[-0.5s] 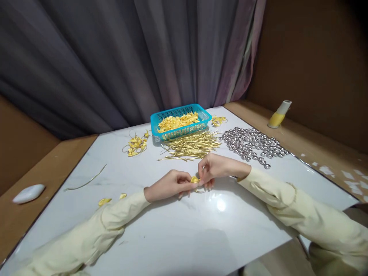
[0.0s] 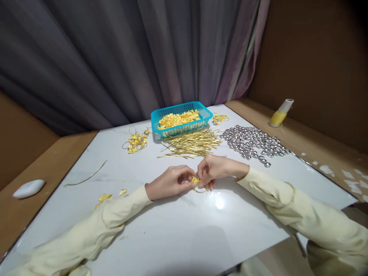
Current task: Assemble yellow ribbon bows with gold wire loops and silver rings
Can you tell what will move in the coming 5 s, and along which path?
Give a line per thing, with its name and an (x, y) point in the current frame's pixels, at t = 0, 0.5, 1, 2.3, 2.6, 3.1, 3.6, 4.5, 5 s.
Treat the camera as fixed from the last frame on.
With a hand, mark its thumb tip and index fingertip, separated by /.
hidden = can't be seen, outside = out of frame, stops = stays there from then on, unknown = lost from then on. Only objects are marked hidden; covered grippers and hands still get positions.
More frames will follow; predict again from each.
left hand: (196, 185)/(195, 182) (199, 184)/(198, 185) (196, 177)/(195, 172) (195, 179)/(196, 175) (194, 178)/(197, 176) (193, 178)/(197, 178) (196, 179)/(197, 179) (197, 179)/(195, 173) (196, 182)/(193, 179)
right hand: (198, 189)/(204, 184) (198, 188)/(202, 183) (203, 178)/(199, 174) (206, 175)/(201, 179) (208, 175)/(200, 180) (209, 175)/(201, 181) (208, 175)/(201, 181) (201, 177)/(197, 170) (200, 181)/(200, 182)

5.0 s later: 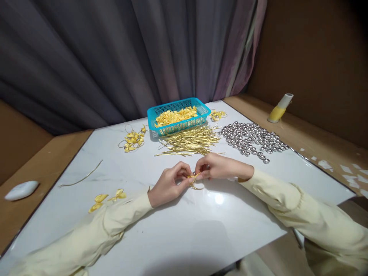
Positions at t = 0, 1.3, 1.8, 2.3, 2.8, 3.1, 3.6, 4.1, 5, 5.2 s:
yellow ribbon bow with gold loop and silver bead: (193, 178) (194, 175) (192, 175) (194, 174) (191, 163) (190, 162) (188, 162) (187, 162) (188, 165) (189, 166)
left hand: (194, 180)/(191, 177) (196, 176)/(194, 178) (198, 177)/(196, 181) (195, 175)/(197, 178) (189, 166)/(191, 168) (188, 166)/(190, 168) (186, 166)/(188, 166) (186, 167)/(186, 169) (187, 168)/(188, 171) (187, 169)/(188, 171)
right hand: (197, 179)/(198, 180) (207, 171)/(198, 178) (203, 173)/(197, 179) (201, 172)/(197, 178) (191, 170)/(196, 177) (191, 172)/(196, 173) (193, 164)/(193, 169) (205, 154)/(210, 159) (222, 131)/(216, 128) (220, 132)/(214, 129)

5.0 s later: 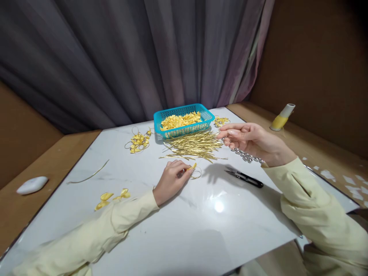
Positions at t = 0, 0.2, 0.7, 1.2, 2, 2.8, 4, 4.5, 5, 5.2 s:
yellow ribbon bow with gold loop and silver bead: (193, 167) (195, 168) (199, 171) (200, 171) (202, 173) (202, 174) (199, 166) (200, 168) (197, 164) (198, 166)
left hand: (193, 170)/(193, 173) (193, 171)/(194, 173) (196, 173)/(198, 176) (199, 174)/(199, 178) (200, 176)/(202, 179) (199, 174)/(200, 179) (196, 168)/(199, 172) (198, 173)/(202, 174) (194, 167)/(197, 171) (196, 169)/(199, 173)
right hand: (229, 135)/(223, 132) (227, 136)/(221, 132) (226, 129)/(218, 138) (212, 156)/(214, 166) (207, 168)/(213, 178) (203, 168)/(210, 177) (200, 171)/(206, 180) (204, 170)/(208, 179) (201, 166)/(207, 177) (206, 156)/(212, 166)

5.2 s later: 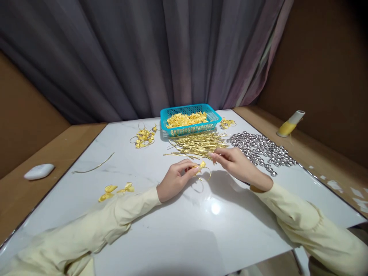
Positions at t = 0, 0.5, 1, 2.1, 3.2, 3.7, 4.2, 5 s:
yellow ribbon bow with gold loop and silver bead: (201, 166) (206, 179) (207, 185) (204, 178) (198, 162) (198, 162) (200, 166) (201, 167)
left hand: (199, 169)/(202, 173) (204, 179)/(205, 185) (204, 184)/(206, 190) (201, 177)/(199, 184) (194, 168)/(194, 168) (195, 166)/(194, 168) (197, 169)/(200, 171) (198, 167)/(201, 171)
right hand: (210, 156)/(215, 167) (210, 161)/(215, 166) (223, 157)/(217, 160) (240, 145)/(229, 136) (229, 168)/(222, 163) (231, 171)/(231, 169) (227, 168)/(226, 168) (214, 171)/(213, 174)

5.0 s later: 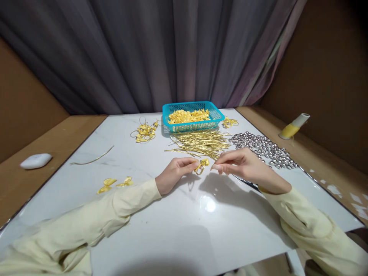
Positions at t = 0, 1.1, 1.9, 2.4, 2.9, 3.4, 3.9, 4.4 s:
yellow ribbon bow with gold loop and silver bead: (203, 164) (198, 158) (202, 164) stops
right hand: (216, 169)/(215, 172) (226, 191)/(224, 197) (217, 181)/(213, 190) (233, 195)/(239, 203) (216, 176)/(222, 183) (215, 170)/(216, 182) (216, 171)/(213, 176) (217, 174)/(214, 177)

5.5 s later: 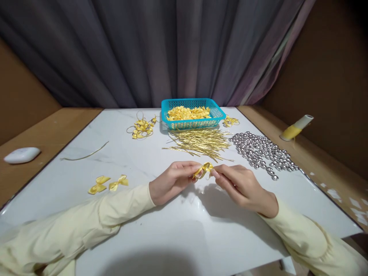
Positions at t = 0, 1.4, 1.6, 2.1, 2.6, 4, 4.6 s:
yellow ribbon bow with gold loop and silver bead: (205, 169) (210, 173) (210, 172) (209, 178) (210, 181) (212, 184) (211, 177)
left hand: (200, 169)/(203, 176) (203, 178)/(207, 182) (204, 177)/(206, 182) (205, 181)/(206, 187) (206, 183)/(209, 189) (208, 185)/(211, 191) (207, 179)/(210, 184)
right hand: (218, 177)/(215, 183) (214, 190)/(216, 196) (215, 185)/(217, 193) (214, 175)/(214, 184) (214, 185)/(219, 195) (218, 180)/(218, 189) (217, 188)/(221, 198)

